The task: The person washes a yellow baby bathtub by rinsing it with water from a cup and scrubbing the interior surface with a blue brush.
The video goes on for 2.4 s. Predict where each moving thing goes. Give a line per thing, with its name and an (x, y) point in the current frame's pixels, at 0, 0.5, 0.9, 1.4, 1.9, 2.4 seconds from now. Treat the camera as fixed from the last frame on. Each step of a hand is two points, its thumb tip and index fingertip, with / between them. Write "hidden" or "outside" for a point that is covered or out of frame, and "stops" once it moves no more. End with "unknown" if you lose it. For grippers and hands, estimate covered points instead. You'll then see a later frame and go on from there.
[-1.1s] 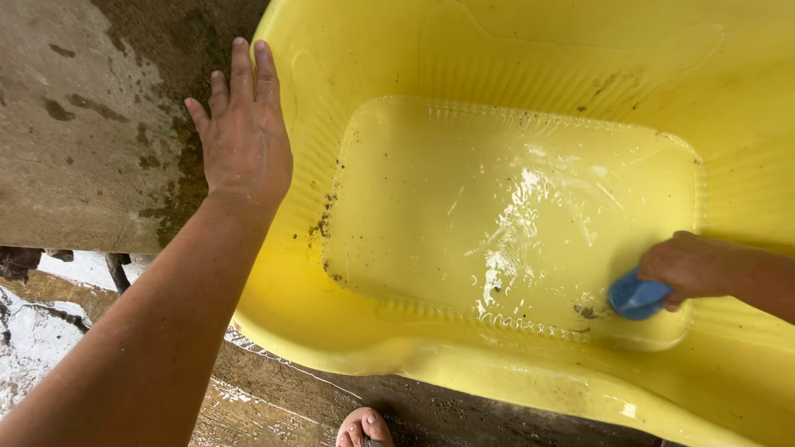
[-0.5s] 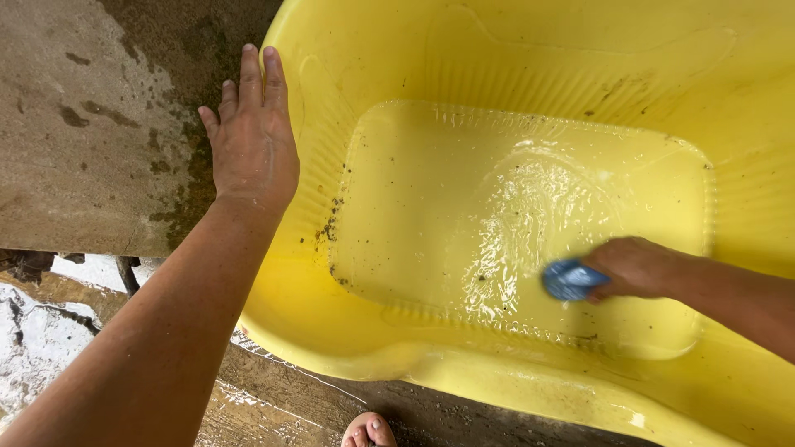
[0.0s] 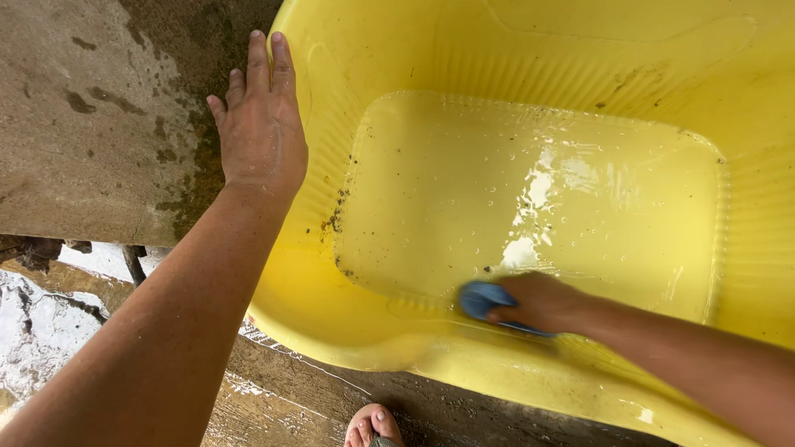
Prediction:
blue scrub brush: (492, 303) (623, 316) (482, 261) (557, 247) (573, 179) (470, 155)
right hand: (488, 319)/(495, 304) (625, 344)/(624, 319) (482, 280)/(502, 271) (560, 264)/(572, 247) (563, 196)/(591, 187) (462, 170)/(489, 167)

